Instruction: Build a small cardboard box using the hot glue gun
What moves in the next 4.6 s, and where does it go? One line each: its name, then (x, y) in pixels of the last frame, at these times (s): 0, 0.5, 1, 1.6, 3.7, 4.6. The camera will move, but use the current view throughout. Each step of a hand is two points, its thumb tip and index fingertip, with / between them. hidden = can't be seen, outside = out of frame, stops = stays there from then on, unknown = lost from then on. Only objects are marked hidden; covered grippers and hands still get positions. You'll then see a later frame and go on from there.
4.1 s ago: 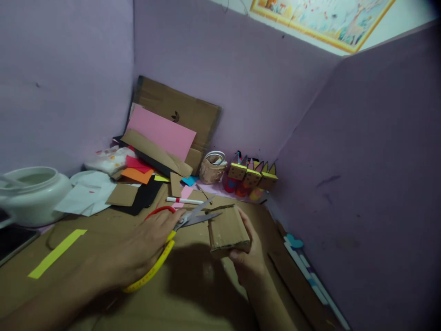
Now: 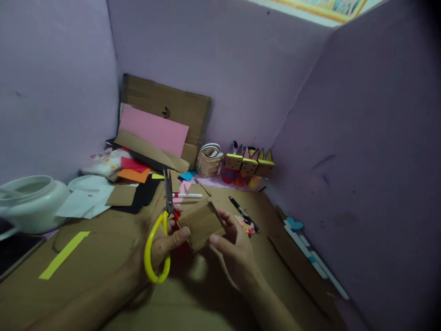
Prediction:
scissors with red and yellow handles: (168, 215) (171, 219) (175, 224) (179, 228) (155, 209) (169, 219)
small cardboard box: (202, 226) (201, 239) (224, 219) (218, 226) (212, 225) (197, 233)
left hand: (189, 224)/(189, 205) (195, 235)/(191, 219) unknown
right hand: (212, 240)/(214, 212) (201, 242)/(204, 208) (223, 219)/(224, 204) (213, 225)/(223, 204) (214, 239)/(221, 207) (194, 255)/(205, 220)

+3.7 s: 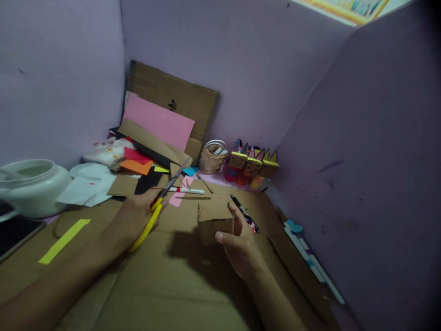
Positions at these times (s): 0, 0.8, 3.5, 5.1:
scissors with red and yellow handles: (157, 202) (172, 213) (190, 234) (173, 221)
small cardboard box: (215, 222) (199, 229) (225, 222) (213, 227)
left hand: (165, 202)/(166, 198) (193, 232)/(185, 211) (173, 233)/(187, 228) (195, 250)/(191, 206)
right hand: (217, 236)/(224, 204) (195, 251)/(208, 216) (225, 224)/(235, 211) (222, 216)/(200, 218)

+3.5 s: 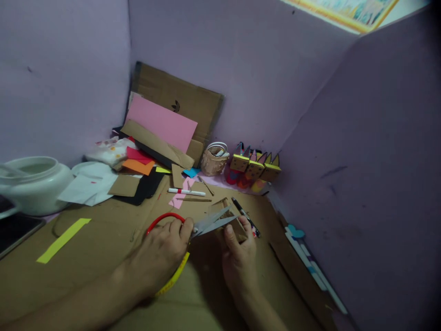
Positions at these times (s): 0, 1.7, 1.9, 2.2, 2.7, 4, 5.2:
scissors with red and yellow handles: (190, 236) (174, 223) (178, 236) (173, 222) (176, 218) hidden (180, 226)
small cardboard box: (226, 225) (215, 230) (205, 244) (197, 232) (223, 217) (219, 220) (218, 220)
left hand: (173, 235)/(187, 230) (195, 253)/(192, 208) (202, 272)/(201, 220) (200, 244)/(190, 212) (172, 218)/(192, 202) unknown
right hand: (226, 227)/(236, 214) (224, 219)/(201, 220) (216, 221)/(196, 226) (208, 263)/(201, 223) (223, 235)/(222, 199) (217, 242)/(221, 200) (217, 240)/(224, 204)

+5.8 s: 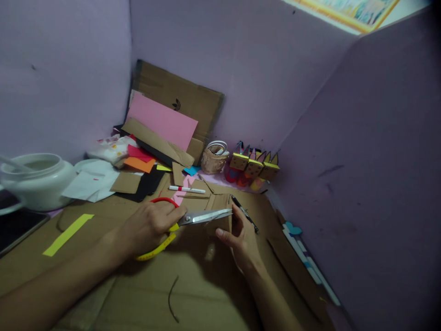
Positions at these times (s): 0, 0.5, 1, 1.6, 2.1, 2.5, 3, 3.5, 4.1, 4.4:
scissors with red and yellow handles: (181, 221) (161, 196) (156, 204) stops
small cardboard box: (218, 214) (223, 212) (218, 221) (199, 222) (200, 227) (201, 227) (206, 234) (208, 242) (201, 231) (199, 233)
left hand: (170, 221)/(185, 214) (166, 201)/(165, 198) (153, 210)/(156, 204) (198, 239)/(199, 199) (198, 244)/(206, 207) (195, 243)/(203, 202) (196, 247)/(203, 212) (197, 259)/(203, 207) (194, 230)/(204, 206) (191, 220)/(198, 215)
right hand: (216, 230)/(224, 201) (221, 234)/(223, 200) (215, 242)/(214, 207) (203, 258)/(212, 201) (196, 254)/(209, 206) (210, 248)/(211, 215) (214, 233)/(210, 209) (206, 244)/(207, 211) (212, 235)/(220, 224) (213, 236)/(212, 221)

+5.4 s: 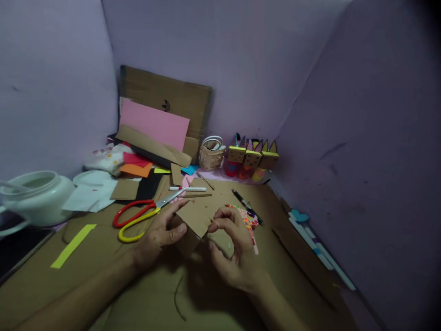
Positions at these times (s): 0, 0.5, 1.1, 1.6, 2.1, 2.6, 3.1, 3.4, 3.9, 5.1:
small cardboard box: (196, 225) (179, 211) (178, 200) (182, 205) (184, 211) (182, 216) (180, 215) (177, 215) (174, 218) (175, 232)
black pen: (247, 207) (247, 207) (260, 182) (258, 192) (257, 202) (229, 211) (219, 212) (218, 213) (207, 216) (212, 230)
left hand: (188, 225)/(193, 202) (169, 204)/(176, 190) (165, 195)/(180, 194) (172, 199)/(185, 199) (175, 201)/(188, 201) (174, 205)/(181, 187) (173, 199)/(178, 186) (174, 200)/(179, 186) (178, 203)/(184, 205) (180, 224)/(185, 197)
right hand: (214, 244)/(209, 235) (252, 194)/(251, 195) (258, 175)/(259, 178) (271, 189)/(271, 182) (269, 198)/(264, 197) (232, 212)/(219, 198) (230, 216)/(214, 210) (230, 216)/(213, 214) (221, 222)/(207, 222) (214, 230)/(204, 227)

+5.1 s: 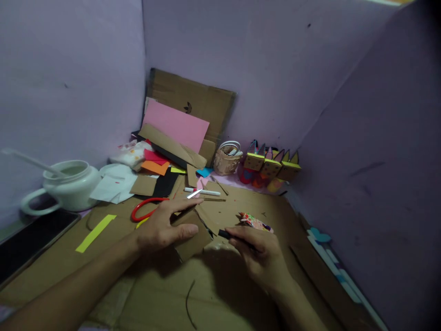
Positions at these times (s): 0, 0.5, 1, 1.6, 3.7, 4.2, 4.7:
small cardboard box: (194, 234) (198, 236) (204, 227) (199, 224) (199, 239) (208, 242) (205, 233)
left hand: (200, 227)/(204, 200) (204, 227)/(206, 203) (202, 246)/(207, 192) (202, 232)/(206, 202) (210, 258)/(214, 207) (211, 267)/(217, 213) (211, 256)/(214, 206)

